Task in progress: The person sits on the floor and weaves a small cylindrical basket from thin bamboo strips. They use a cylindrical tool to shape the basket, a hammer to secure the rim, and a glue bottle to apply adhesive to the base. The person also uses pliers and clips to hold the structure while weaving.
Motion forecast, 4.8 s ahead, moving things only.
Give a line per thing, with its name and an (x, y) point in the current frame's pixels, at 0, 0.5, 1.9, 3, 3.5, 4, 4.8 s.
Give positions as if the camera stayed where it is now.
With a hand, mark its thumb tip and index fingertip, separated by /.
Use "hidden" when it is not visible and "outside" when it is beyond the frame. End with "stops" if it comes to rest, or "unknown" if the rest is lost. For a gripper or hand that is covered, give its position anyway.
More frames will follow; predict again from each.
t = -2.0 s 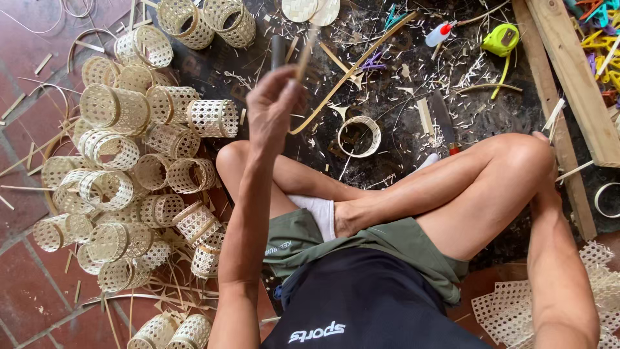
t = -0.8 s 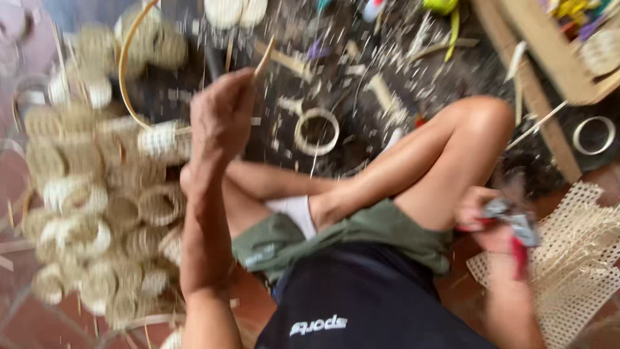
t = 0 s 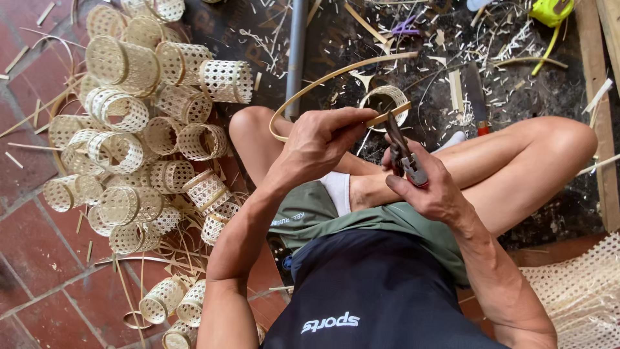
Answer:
woven cylindrical basket: (385, 107) (385, 107) (385, 107) (372, 118) (376, 125) stops
thin bamboo strip: (289, 102) (298, 93) (469, 82) (416, 95) (465, 100) (425, 100) (417, 103)
red-handled pruning shears: (404, 155) (403, 162) (448, 76) stops
left hand: (363, 128)/(372, 113) (363, 134)/(372, 117) (331, 120)/(331, 101) (351, 115)/(348, 111) (381, 103)/(377, 100) (354, 115)/(352, 116) (356, 119)/(354, 122)
right hand: (388, 180)/(386, 146) (394, 182)/(391, 156) (516, 92)/(479, 68) (427, 98)/(429, 99) (483, 108)/(480, 103) (438, 105)/(434, 102) (436, 108)/(429, 108)

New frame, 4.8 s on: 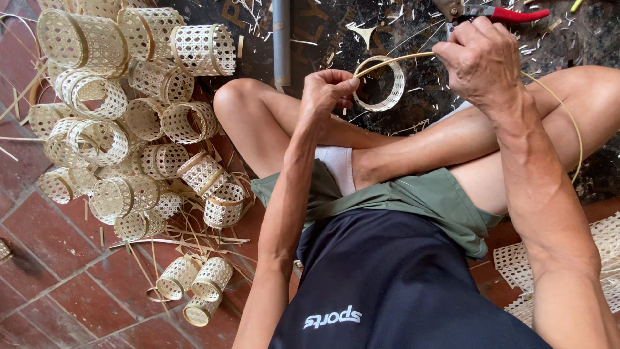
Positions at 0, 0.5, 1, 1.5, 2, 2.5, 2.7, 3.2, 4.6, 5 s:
woven cylindrical basket: (379, 83) (378, 86) (386, 87) (396, 94) (393, 96) (393, 99) (393, 101) (393, 102) (397, 103) (395, 110)
thin bamboo strip: (430, 54) (403, 27) (405, 28) (442, 71) (438, 72) (435, 71) (434, 70) (428, 78) (452, 139) (457, 148)
purple plastic clip: hidden hidden hidden hidden hidden hidden hidden hidden (424, 1) (403, 41)
left hand: (357, 79)/(355, 82) (366, 64)/(366, 59) (369, 69)/(368, 66) (372, 90)/(371, 81) (368, 92)/(371, 81) (369, 93)/(371, 84) (371, 92)/(373, 86) (378, 90)/(369, 92) stops
right hand: (454, 58)/(445, 60) (437, 44)/(420, 43) (427, 42)/(418, 36) (454, 72)/(457, 76) (460, 73)/(457, 77) (458, 68)/(455, 76) (454, 67)/(452, 73) (443, 79)/(443, 88) (419, 26)/(423, 13) (385, 85)/(383, 81)

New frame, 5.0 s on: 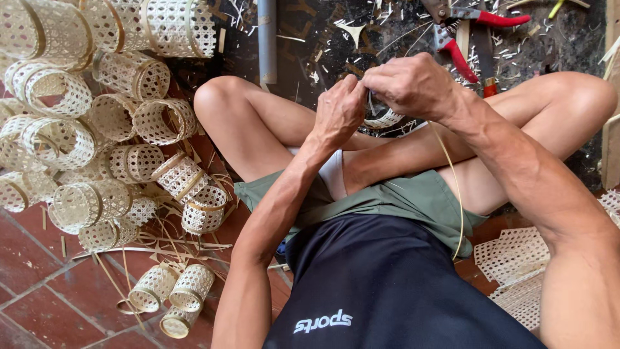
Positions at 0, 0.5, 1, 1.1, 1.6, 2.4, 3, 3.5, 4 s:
woven cylindrical basket: (384, 112) (384, 114) (373, 108) (364, 101) (368, 115) (363, 113) (370, 114) (363, 115) (362, 114)
thin bamboo strip: (444, 150) (449, 160) (417, 86) (414, 75) (390, 105) (358, 86) (389, 103) (368, 93) (367, 92)
purple plastic clip: (400, 44) (376, 91) (352, 105) (352, 105) (352, 118) (352, 136) (380, 137) (381, 118) (380, 110)
left hand: (362, 92)/(361, 95) (362, 93)/(361, 93) (347, 119)/(347, 117) (335, 101)/(337, 98) (347, 104)/(354, 92) (347, 101)/(347, 91) (350, 114)/(349, 95) (346, 111)/(342, 99) (350, 107)/(346, 103)
right hand: (375, 87)/(373, 83) (389, 96)/(377, 69) (425, 91)/(427, 89) (424, 75)/(427, 81) (396, 109)/(398, 112) (369, 90)/(370, 91) (394, 117)/(399, 108) (378, 101)/(380, 96) (377, 102)/(380, 95)

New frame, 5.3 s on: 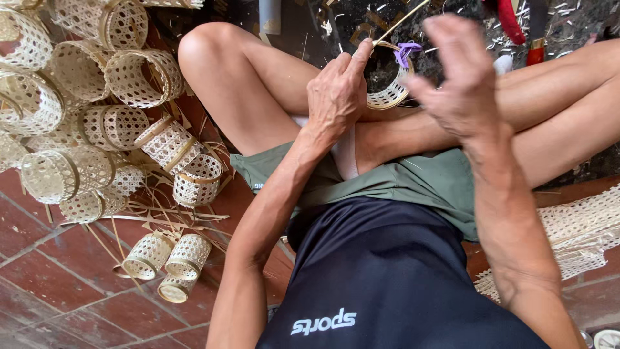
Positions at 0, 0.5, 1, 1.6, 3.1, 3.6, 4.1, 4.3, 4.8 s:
thin bamboo strip: (399, 22) (384, 47) (393, 112) (431, 20) (401, 45) (396, 47) (392, 56) (386, 51) (382, 54)
purple plastic clip: (406, 53) (405, 52) (406, 62) (409, 62) (422, 111) (419, 109) (415, 106) (418, 96) (420, 90)

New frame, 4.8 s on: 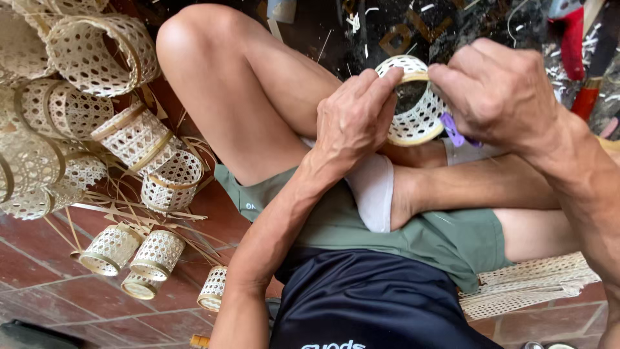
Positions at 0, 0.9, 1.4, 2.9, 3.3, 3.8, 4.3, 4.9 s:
woven cylindrical basket: (411, 101) (406, 94) (406, 95) (416, 107) (420, 125) (417, 101) (428, 101) (436, 101)
thin bamboo strip: (417, 77) (413, 88) (413, 87) (412, 80) (432, 81) outside outside outside
red-handled pruning shears: (570, 24) (570, 24) (570, 24) (570, 24) (570, 24) outside (529, 51) (510, 61)
purple plastic clip: (455, 131) (454, 130) (454, 131) (456, 135) (397, 167) (410, 139) (413, 134) (422, 139)
left hand: (391, 97)/(399, 70) (398, 104)/(397, 85) (392, 99)/(396, 86) (395, 85)/(397, 80) (414, 80)/(414, 78) (419, 23)/(417, 27) (439, 4)/(440, 12) (453, 7)/(451, 19)
right hand: (444, 84)/(435, 74) (439, 96)/(432, 76) (441, 89)/(434, 73) (441, 90)/(451, 91) (446, 81)/(447, 73) (538, 37)/outside (533, 87)/(534, 38) (503, 96)/(506, 49)

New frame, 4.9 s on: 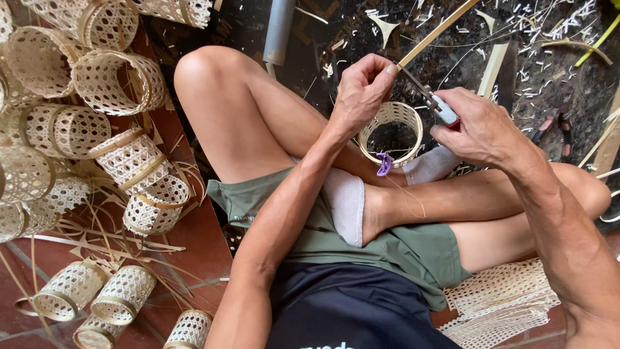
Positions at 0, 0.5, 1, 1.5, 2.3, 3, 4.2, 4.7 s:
woven cylindrical basket: (390, 134) (391, 133) (391, 134) (387, 144) (383, 138) (384, 137) (397, 146) (397, 146)
thin bamboo strip: (421, 46) (412, 56) (393, 67) (380, 72) (347, 89) (364, 83) (527, 10) (506, 34)
red-handled pruning shears: (438, 105) (437, 107) (434, 105) (466, 95) (476, 88) stops
purple plastic clip: (384, 164) (385, 162) (384, 161) (378, 180) (380, 176) (434, 118) (455, 108) hidden
bamboo strip offcut: hidden hidden hidden hidden hidden hidden outside (464, 13)
left hand: (394, 68)/(394, 77) (394, 67)/(394, 76) (392, 67)/(392, 75) (374, 76)/(376, 80) (351, 115)/(343, 83) (362, 110)/(357, 86) outside (388, 110)/(392, 108)
right hand: (437, 129)/(434, 96) (436, 130)/(434, 104) (437, 121)/(440, 107) (463, 113)/(488, 70) (369, 183)/(378, 159) (417, 128)/(430, 113) (453, 121)/(468, 103) (413, 114)/(420, 103)

